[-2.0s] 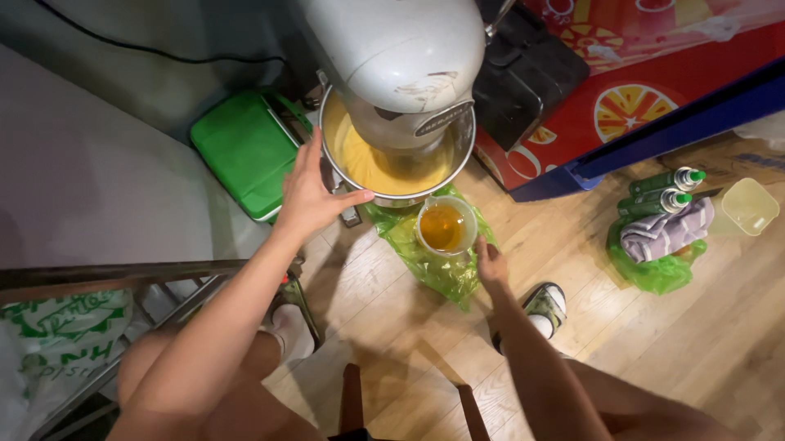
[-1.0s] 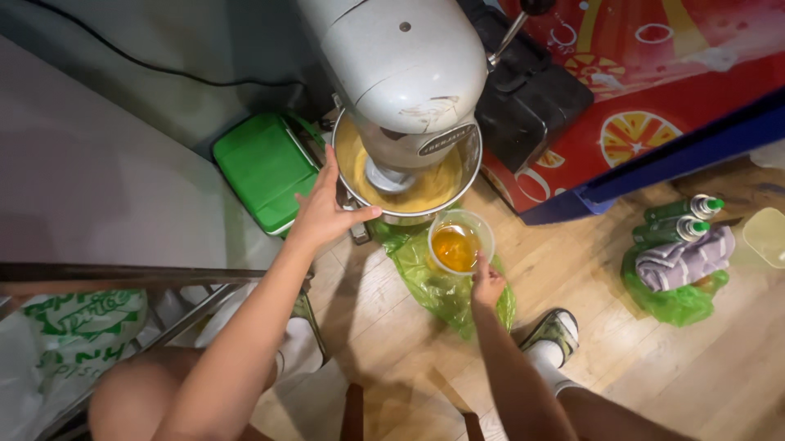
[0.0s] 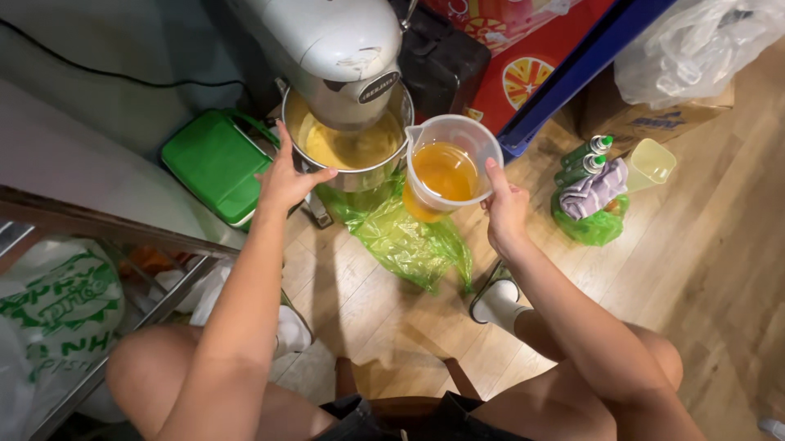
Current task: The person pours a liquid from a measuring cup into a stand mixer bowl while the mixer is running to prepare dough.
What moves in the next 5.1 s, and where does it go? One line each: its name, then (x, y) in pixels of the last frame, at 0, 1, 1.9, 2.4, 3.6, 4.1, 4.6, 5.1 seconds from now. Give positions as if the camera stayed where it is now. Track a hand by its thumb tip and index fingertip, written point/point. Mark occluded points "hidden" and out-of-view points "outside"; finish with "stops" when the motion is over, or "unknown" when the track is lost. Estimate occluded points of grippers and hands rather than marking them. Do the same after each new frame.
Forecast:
right hand: (490, 164)/(486, 192) (500, 150)/(497, 181) (502, 150)/(500, 182) (491, 152)/(493, 185) (493, 142)/(500, 184) (492, 138)/(498, 179) (481, 141)/(494, 180) (477, 142)/(495, 182)

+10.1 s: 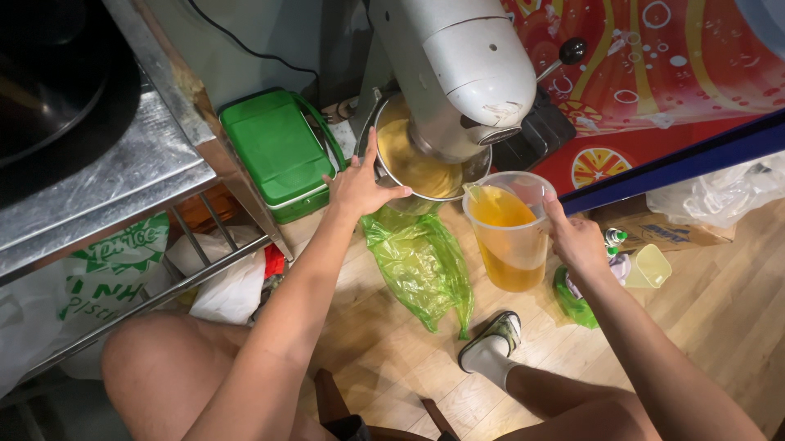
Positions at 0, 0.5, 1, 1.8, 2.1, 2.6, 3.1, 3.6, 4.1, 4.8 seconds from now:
clear plastic measuring jug: (512, 229) (509, 228) (497, 233) (448, 244) (441, 246) (430, 252) (442, 248) stops
right hand: (544, 197)/(548, 239) (544, 200)/(544, 240) (540, 239)/(518, 268) (464, 260)/(449, 273) (447, 263)/(428, 272) (441, 285)/(434, 303) (463, 244)/(460, 253) (458, 238)/(450, 240) (477, 176)/(489, 159) (471, 178)/(488, 153)

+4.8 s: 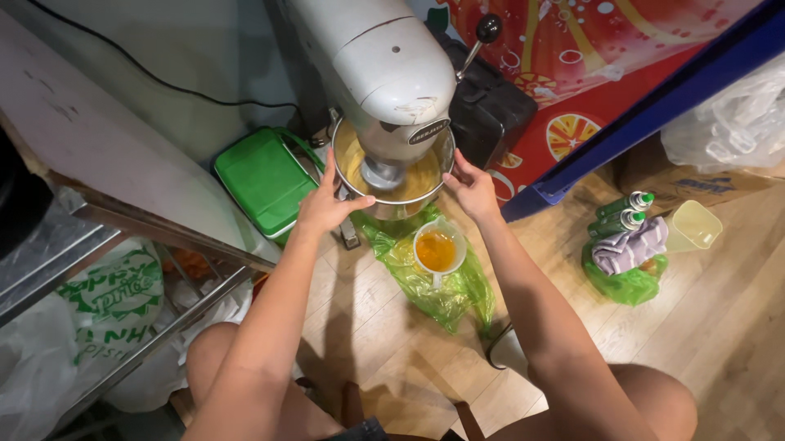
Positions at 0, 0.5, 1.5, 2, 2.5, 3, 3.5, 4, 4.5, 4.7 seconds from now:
clear plastic measuring jug: (438, 250) (438, 250) (438, 250) (438, 250) (438, 250) (438, 250) (439, 248) (448, 253) (453, 244) (456, 246)
left hand: (377, 201)/(332, 151) (376, 201)/(329, 151) (373, 199)/(328, 150) (373, 200)/(328, 151) (373, 201)/(328, 153) (378, 198)/(330, 145) (375, 200)/(331, 147) (382, 200)/(339, 152) (374, 205)/(332, 159) (373, 191)/(357, 166)
right hand: (441, 174)/(454, 147) (438, 174)/(452, 147) (442, 173)/(454, 149) (442, 173)/(454, 149) (458, 185)/(468, 173) (440, 270)/(451, 285) (434, 268)/(430, 279) (445, 280)/(434, 287) (453, 267)/(444, 272) (455, 267)/(445, 272)

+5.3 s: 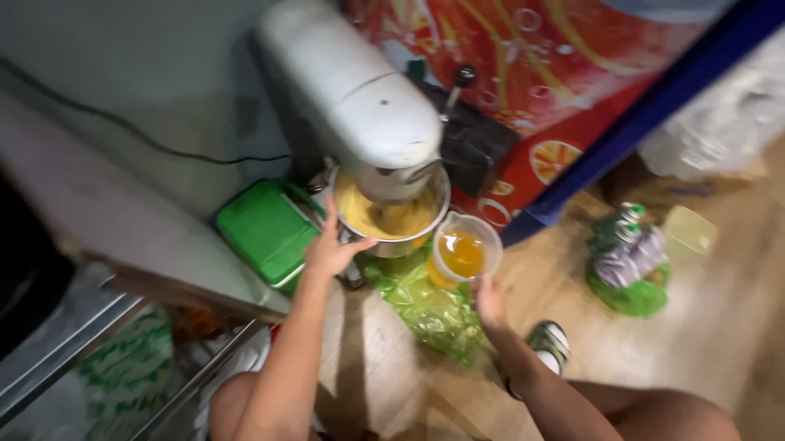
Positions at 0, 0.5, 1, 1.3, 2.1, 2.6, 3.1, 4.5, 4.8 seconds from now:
clear plastic measuring jug: (464, 251) (478, 233) (490, 225) (488, 227) (484, 231) (483, 233) (478, 243) (474, 259) (459, 272)
right hand: (481, 272)/(472, 281) (511, 247)/(503, 273) (528, 224)/(527, 251) (525, 225)/(525, 250) (519, 220)/(525, 245) (518, 220)/(526, 248) (510, 226)/(519, 253) (498, 266)/(491, 287) (473, 287)/(464, 306)

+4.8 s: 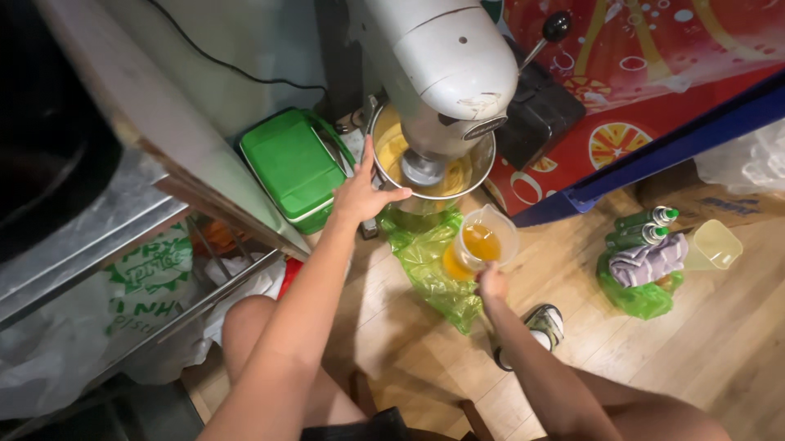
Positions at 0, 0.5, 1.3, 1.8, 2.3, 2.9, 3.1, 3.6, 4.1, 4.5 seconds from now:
clear plastic measuring jug: (482, 243) (456, 248) stops
right hand: (491, 260)/(476, 276) (457, 267)/(448, 282) (466, 291)/(472, 288) (488, 271)/(483, 261) (457, 254)/(454, 247) (487, 243)/(483, 236) (479, 256)/(473, 250) (464, 261)/(460, 254) stops

